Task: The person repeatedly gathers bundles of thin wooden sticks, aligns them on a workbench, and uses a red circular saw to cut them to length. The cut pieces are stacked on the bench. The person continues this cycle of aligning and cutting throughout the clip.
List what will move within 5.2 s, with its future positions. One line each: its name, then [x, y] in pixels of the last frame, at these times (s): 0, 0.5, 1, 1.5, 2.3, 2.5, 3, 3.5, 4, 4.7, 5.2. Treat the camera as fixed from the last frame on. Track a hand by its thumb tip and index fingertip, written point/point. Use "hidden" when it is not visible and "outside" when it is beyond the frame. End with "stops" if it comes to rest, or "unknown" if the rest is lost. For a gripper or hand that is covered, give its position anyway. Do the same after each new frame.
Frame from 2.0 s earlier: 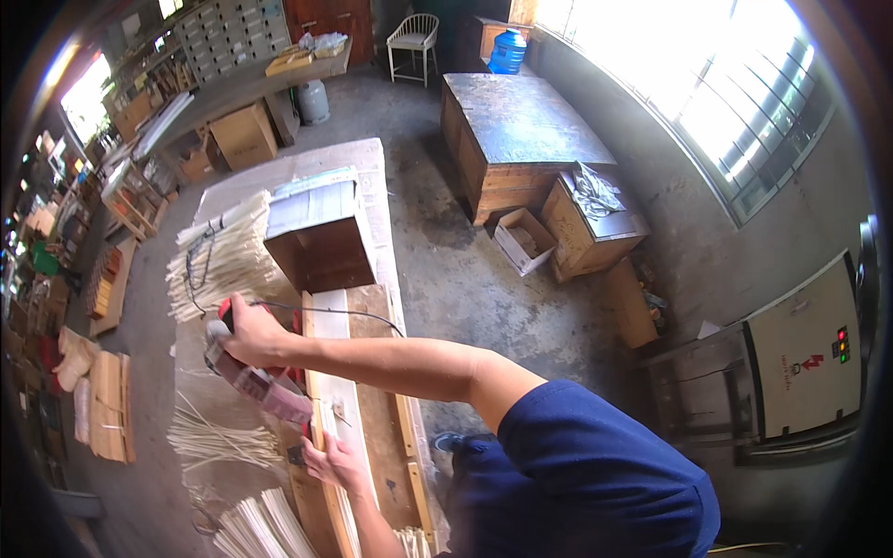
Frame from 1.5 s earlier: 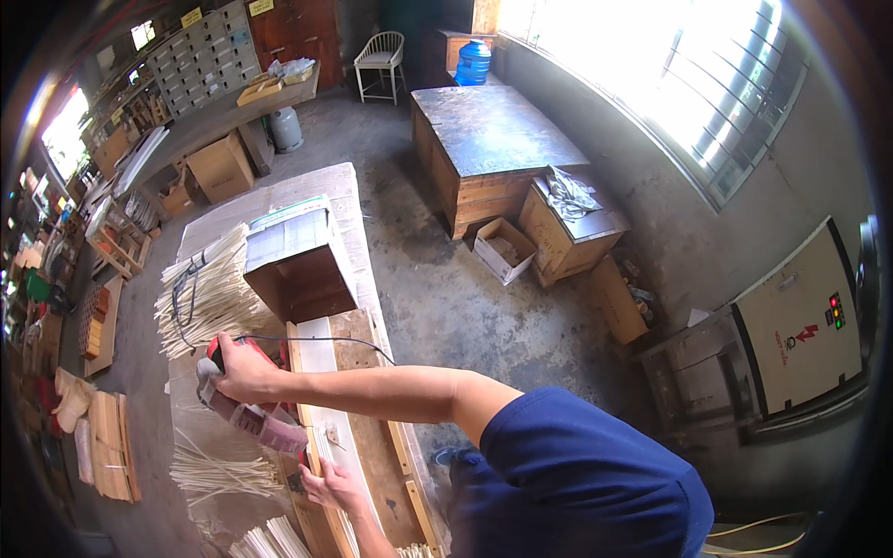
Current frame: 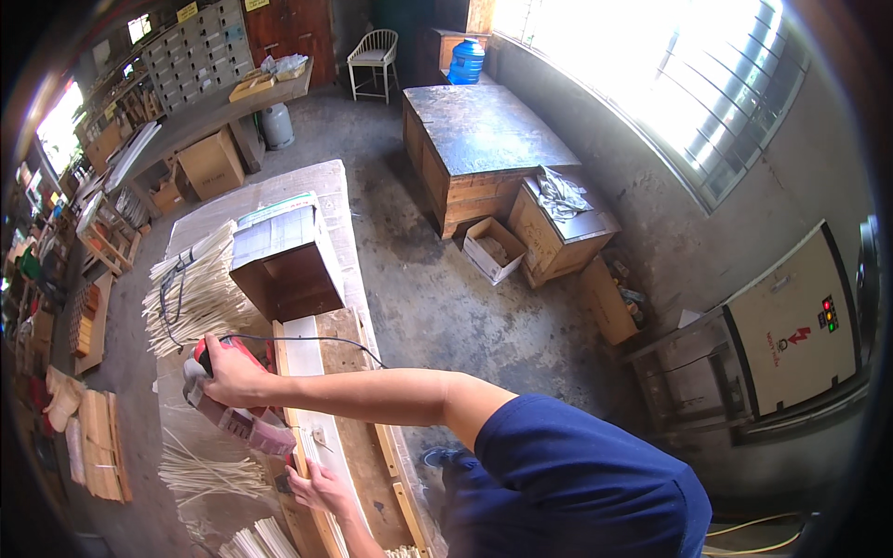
right hand: [204, 379]/[212, 330] [211, 383]/[217, 329] [234, 390]/[239, 349] [259, 399]/[254, 364] [269, 403]/[264, 369] [272, 404]/[265, 366] [275, 406]/[269, 371] [277, 410]/[269, 373] [279, 410]/[271, 374] [285, 412]/[276, 375] [290, 414]/[279, 377]

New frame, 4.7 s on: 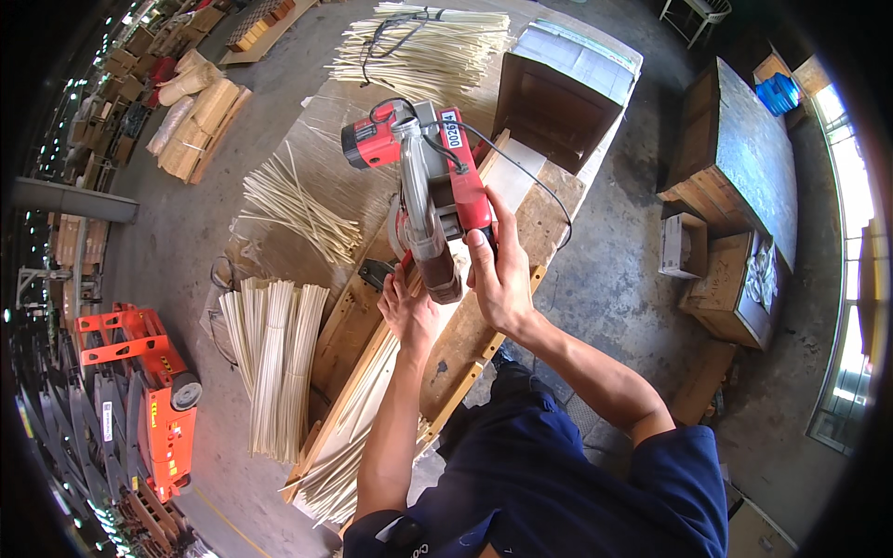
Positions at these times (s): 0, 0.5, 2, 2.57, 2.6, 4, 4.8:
red circular miter saw: [420, 179] [427, 179] [415, 179] [431, 164] [430, 166] [424, 175] [414, 176]
bunch of thin wooden sticks: [388, 349] [387, 348] [383, 350] [389, 340] [390, 340] [395, 330] [397, 356]
left hand: [429, 287]/[421, 264] [434, 284]/[420, 261] [422, 290]/[422, 269] [414, 300]/[416, 278] [414, 300]/[416, 278] [410, 330]/[395, 309] [393, 379]/[380, 376]
right hand: [473, 230]/[491, 186] [474, 235]/[492, 191] [392, 105]/[398, 68] [360, 124]/[371, 105] [359, 127]/[368, 107] [381, 129]/[384, 107] [398, 117]/[392, 114]

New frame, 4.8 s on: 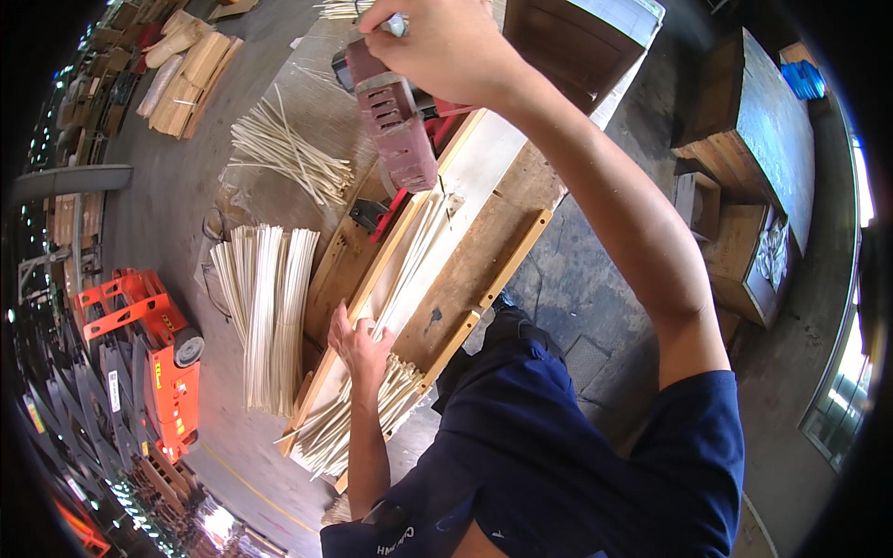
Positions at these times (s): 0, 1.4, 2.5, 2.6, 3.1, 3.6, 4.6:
red circular miter saw: [395, 105] [427, 85] [430, 76] [431, 72] [426, 72] [426, 75] [409, 82]
bunch of thin wooden sticks: [389, 303] [264, 183] hidden hidden hidden hidden hidden
bunch of thin wooden sticks: hidden hidden hidden hidden [335, 415] [350, 354] [394, 304]
left hand: [385, 328]/[371, 325] [266, 167]/[265, 163] [353, 415]/[343, 394] [356, 413]/[347, 394] [345, 407]/[341, 402] [357, 364]/[348, 359] [368, 342]/[363, 336]
right hand: [375, 39]/[368, 37] [416, 24]/[402, 20] [416, 10]/[406, 7] [416, 10]/[405, 6] [406, 15]/[394, 11] [400, 11]/[393, 5] [461, 239]/[451, 228]

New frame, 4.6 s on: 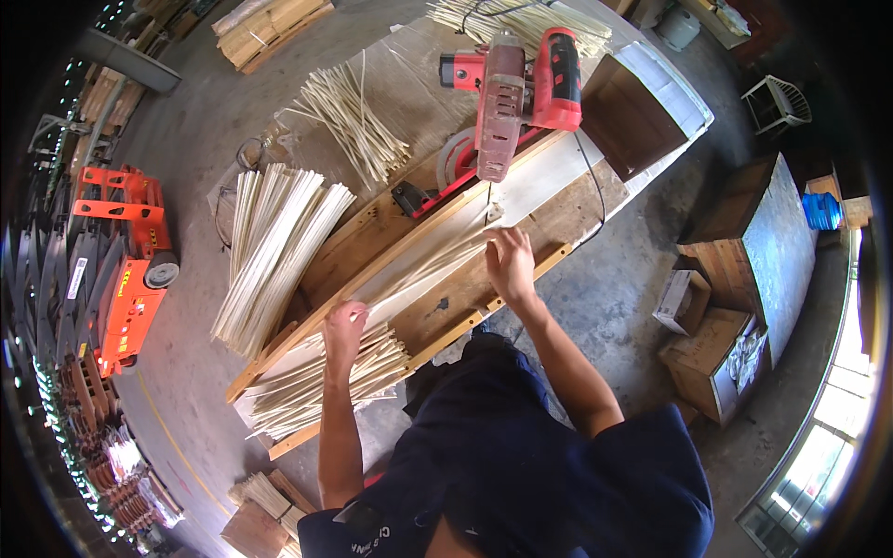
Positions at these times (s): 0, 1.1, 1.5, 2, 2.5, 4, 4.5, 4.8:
left hand: [368, 311]/[364, 304] [365, 288]/[364, 286] [367, 292]/[365, 290] [394, 290]/[390, 285] [397, 283]/[392, 282] [397, 276]/[392, 268] [402, 257]/[416, 242] [397, 292]/[395, 288]
right hand: [492, 245]/[486, 232] [456, 232]/[464, 203] [455, 233]/[468, 202] [457, 228]/[464, 203] [454, 225]/[465, 201] [461, 233]/[467, 204] stops

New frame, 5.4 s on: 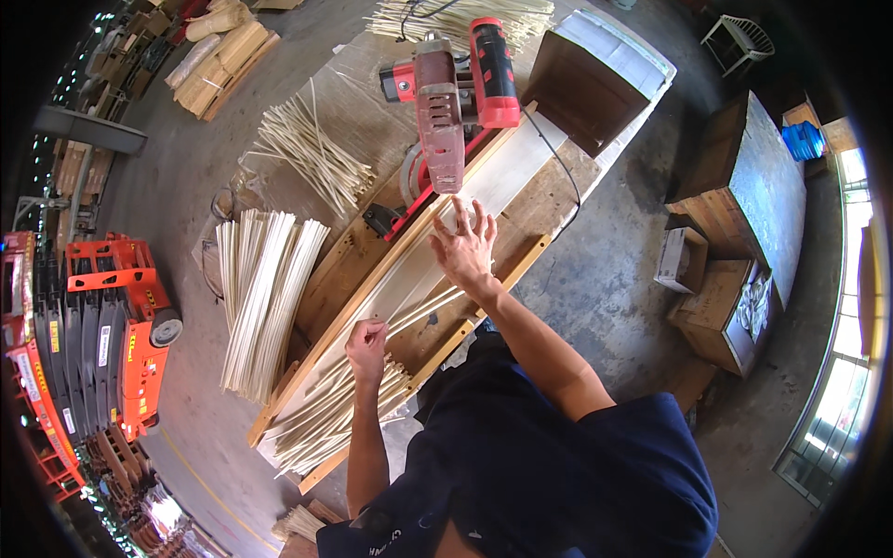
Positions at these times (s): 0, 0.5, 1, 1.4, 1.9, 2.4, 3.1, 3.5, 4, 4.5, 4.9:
bunch of thin wooden sticks: [391, 314] [396, 307] [395, 304] [393, 304] [390, 297] [387, 296] [387, 291] [387, 288] [376, 299] stops
left hand: [386, 320]/[381, 320] [388, 312]/[383, 314] [388, 312]/[383, 316] [374, 300]/[372, 306] [399, 320]/[393, 312] [391, 305]/[384, 306] [394, 296]/[388, 298] [390, 293]/[385, 296] [352, 336]/[348, 338] [397, 331]/[395, 329] [404, 305]/[406, 290]

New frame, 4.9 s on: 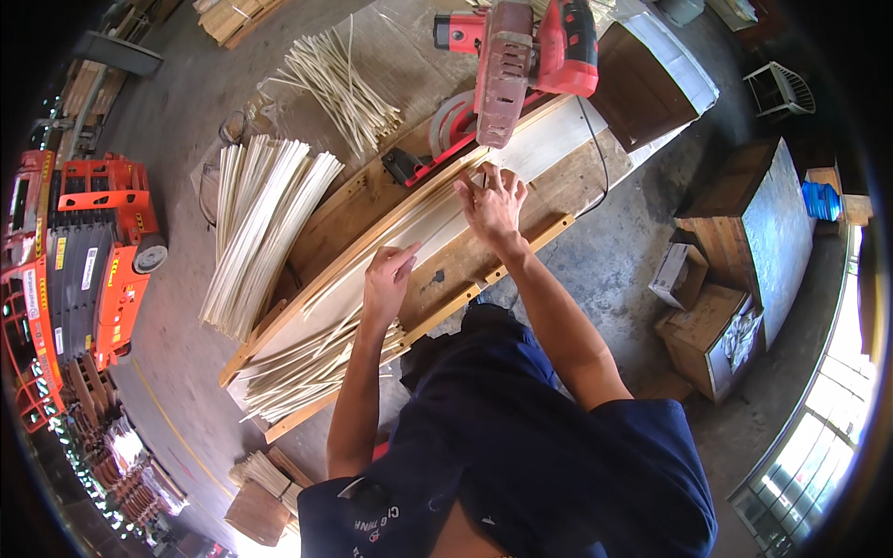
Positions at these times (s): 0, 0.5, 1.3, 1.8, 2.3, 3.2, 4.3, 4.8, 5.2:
left hand: [411, 257]/[416, 242] [420, 245]/[429, 228] [412, 236]/[420, 219] [422, 238]/[423, 211] [433, 239]/[431, 210] [433, 224]/[437, 206] [450, 200]/[458, 173] stops
right hand: [457, 185]/[461, 172] [460, 182]/[462, 173] [473, 192]/[460, 176] [471, 193]/[459, 175] [472, 190]/[461, 175] [472, 193]/[458, 177] [529, 191]/[526, 166] [554, 1]/[549, 12] [536, 14]/[556, 14]

